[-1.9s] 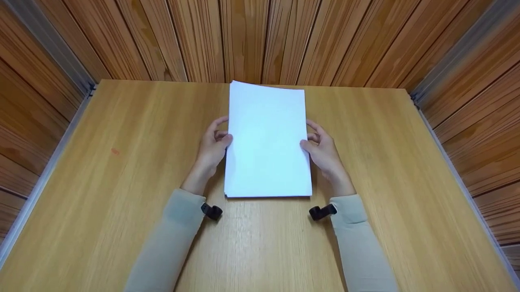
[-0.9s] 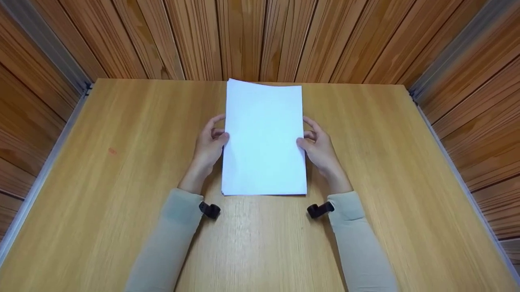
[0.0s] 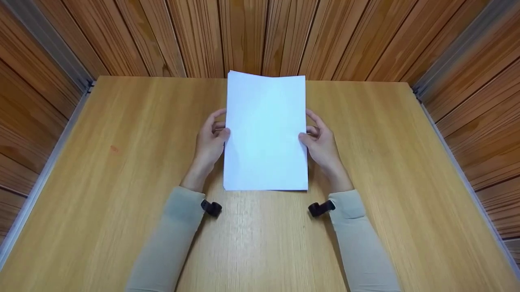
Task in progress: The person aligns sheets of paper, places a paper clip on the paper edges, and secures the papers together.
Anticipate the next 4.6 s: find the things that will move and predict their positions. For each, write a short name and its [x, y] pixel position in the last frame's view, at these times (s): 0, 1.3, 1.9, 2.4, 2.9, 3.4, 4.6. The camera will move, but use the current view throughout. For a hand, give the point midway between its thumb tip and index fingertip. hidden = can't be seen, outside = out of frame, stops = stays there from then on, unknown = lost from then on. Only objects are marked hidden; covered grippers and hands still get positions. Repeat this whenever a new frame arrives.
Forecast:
stack of white paper sheets: [266, 134] [267, 122] [268, 118] [268, 116] [269, 113] [270, 110] [272, 110]
left hand: [231, 119] [229, 112] [229, 109] stops
right hand: [307, 122] [311, 116] [314, 113] [315, 112] [317, 111] [319, 110] [322, 111]

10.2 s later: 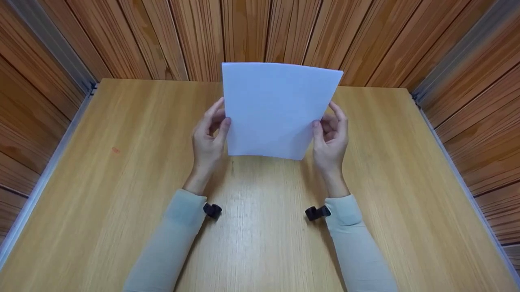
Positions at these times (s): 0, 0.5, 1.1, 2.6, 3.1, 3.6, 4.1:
right hand: [327, 114] [327, 114] [327, 113] [337, 94] [338, 71] [325, 69] [314, 67]

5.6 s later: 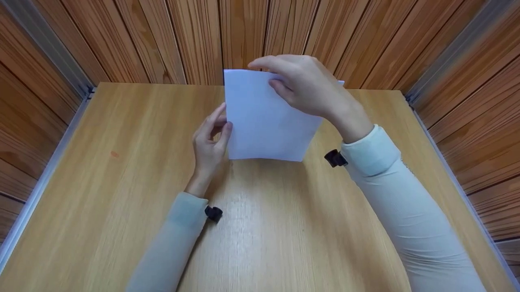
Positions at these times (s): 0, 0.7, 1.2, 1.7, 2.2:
right hand: [263, 74] [252, 75] [247, 76] stops

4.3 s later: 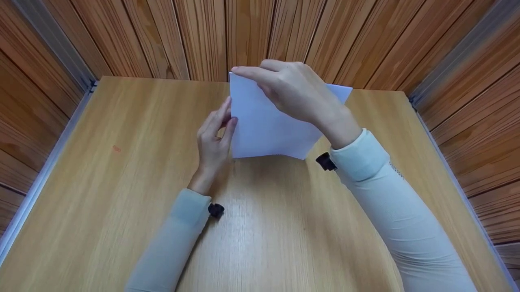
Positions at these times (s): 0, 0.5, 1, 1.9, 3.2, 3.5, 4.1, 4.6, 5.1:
right hand: [251, 77] [249, 77] [249, 77] [248, 75] [257, 72] [258, 72] [261, 73] [264, 73] [271, 73]

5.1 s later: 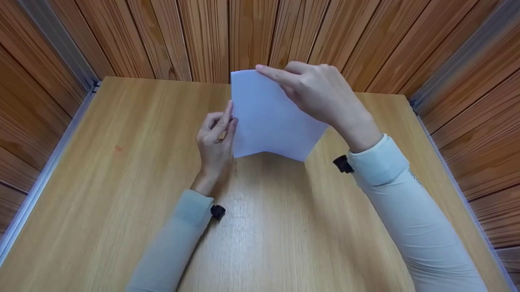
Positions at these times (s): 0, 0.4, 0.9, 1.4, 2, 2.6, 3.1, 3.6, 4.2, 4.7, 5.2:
right hand: [274, 77] [275, 76] [279, 76] [283, 76] [288, 76] [294, 75] [300, 76] [303, 75] [307, 76] [312, 77] [314, 78]

